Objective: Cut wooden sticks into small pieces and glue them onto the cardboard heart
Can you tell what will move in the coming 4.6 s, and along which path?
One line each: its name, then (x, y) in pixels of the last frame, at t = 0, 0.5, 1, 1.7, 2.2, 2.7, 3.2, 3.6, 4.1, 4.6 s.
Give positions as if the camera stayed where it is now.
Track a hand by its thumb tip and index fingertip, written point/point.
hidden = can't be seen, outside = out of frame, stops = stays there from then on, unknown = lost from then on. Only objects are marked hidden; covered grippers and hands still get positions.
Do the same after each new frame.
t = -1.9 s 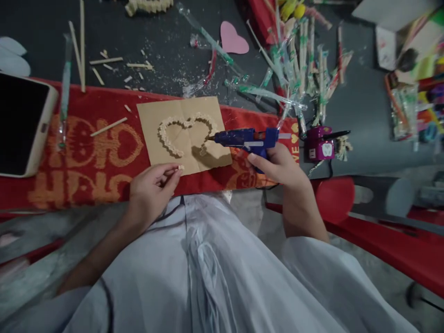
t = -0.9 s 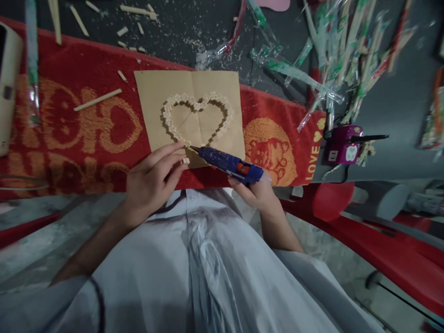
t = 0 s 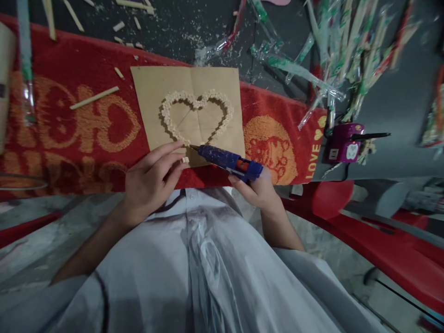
blue hot glue gun: (230, 162) (232, 161) (242, 159) (238, 171) (239, 170) (258, 153) (274, 140) stops
small cut wooden piece: (185, 160) (185, 160) (184, 159) (184, 160) (185, 161) (184, 158) (193, 162) (194, 164) (194, 152) (188, 143)
left hand: (182, 166)/(187, 157) (182, 165)/(187, 157) (179, 164)/(185, 156) (177, 166)/(184, 157) (179, 168)/(186, 159) (181, 162)/(183, 157) (195, 166)/(190, 161) (196, 168)/(191, 168) (178, 158)/(178, 140) (178, 147)/(184, 136)
right hand: (227, 178)/(232, 183) (227, 177)/(229, 179) (237, 177)/(235, 180) (234, 188)/(231, 185) (235, 189)/(231, 185) unknown

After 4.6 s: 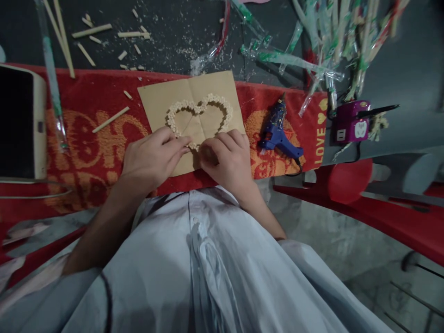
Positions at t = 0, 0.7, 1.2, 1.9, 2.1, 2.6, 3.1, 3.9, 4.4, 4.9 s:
left hand: (186, 152)/(190, 141) (186, 152)/(189, 144) (186, 152)/(188, 143) (178, 149)/(181, 132) (167, 145)/(171, 138) (166, 150)/(170, 137) (187, 153)/(190, 141) stops

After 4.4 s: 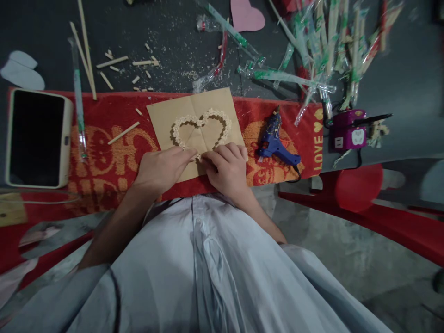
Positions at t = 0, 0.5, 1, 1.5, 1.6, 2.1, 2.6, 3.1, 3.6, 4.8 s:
left hand: (191, 159)/(194, 153) (190, 160)/(193, 152) (191, 159)/(194, 152) (190, 159)/(193, 153) (191, 160)/(193, 152) (185, 159)/(186, 148) (177, 161)/(181, 152) (182, 167)/(188, 158) (169, 167)/(175, 157) (118, 141)/(121, 140)
right hand: (203, 157)/(203, 160) (202, 160)/(203, 158) (203, 158)/(203, 159) (204, 159)/(205, 160) (209, 161)/(212, 162) (244, 162)/(246, 167) (236, 169)/(233, 173) (234, 167)/(234, 170) (229, 146)/(233, 154) (214, 144)/(213, 146)

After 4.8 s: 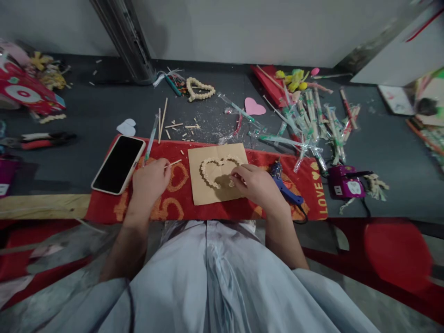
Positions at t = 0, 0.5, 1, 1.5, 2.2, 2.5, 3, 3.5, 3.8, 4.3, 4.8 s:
short wooden stick: (173, 164) (175, 158) (174, 143) (173, 148) stops
left hand: (168, 167)/(168, 167) (172, 162)/(168, 163) (174, 148)/(169, 148) (199, 167)/(197, 158) (217, 189)/(205, 155) (217, 189)/(207, 154) (217, 187)/(207, 153) (216, 188)/(207, 153) (214, 187)/(205, 155) stops
right hand: (232, 177)/(232, 178) (243, 180)/(241, 182) (248, 184)/(245, 185) (246, 175)/(245, 163) (237, 187)/(239, 158) (235, 183)/(239, 157) (234, 182)/(239, 158) (235, 182)/(240, 158) (242, 181)/(243, 168) (234, 183)/(230, 181) (235, 184)/(230, 181)

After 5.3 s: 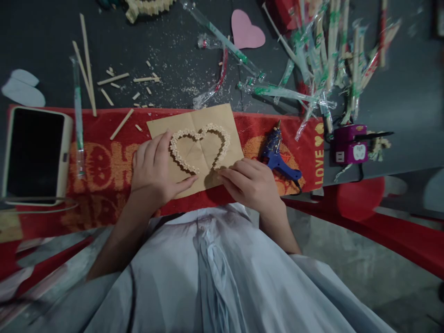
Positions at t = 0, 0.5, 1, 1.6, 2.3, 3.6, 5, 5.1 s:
left hand: (192, 175)/(168, 132) (189, 174)/(171, 133) (184, 173)/(177, 138) (184, 173)/(176, 138) (186, 174)/(190, 166) (187, 172)/(190, 167) (175, 171)/(173, 145) (174, 173)/(172, 147)
right hand: (221, 177)/(219, 176) (207, 182)/(199, 174) (207, 182)/(199, 174) (206, 182)/(200, 175) (199, 173)/(201, 173) (201, 172)/(200, 173) (222, 172)/(227, 147) (232, 168)/(232, 149)

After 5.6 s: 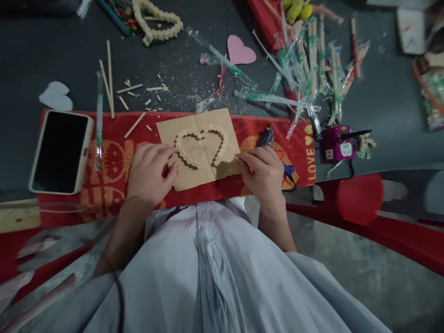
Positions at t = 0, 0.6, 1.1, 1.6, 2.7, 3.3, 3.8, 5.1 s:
left hand: (176, 164)/(178, 151) (177, 167)/(184, 159) (179, 169)/(182, 163) (175, 167)/(180, 161) (130, 131)/(128, 131) (130, 131)/(131, 133) (133, 139)/(132, 140) outside
right hand: (238, 158)/(234, 159) (210, 166)/(201, 158) (215, 175)/(216, 180) (264, 136)/(261, 141) (212, 127)/(220, 128) (216, 157)/(220, 156) (214, 163)/(218, 164) (175, 168)/(185, 168)

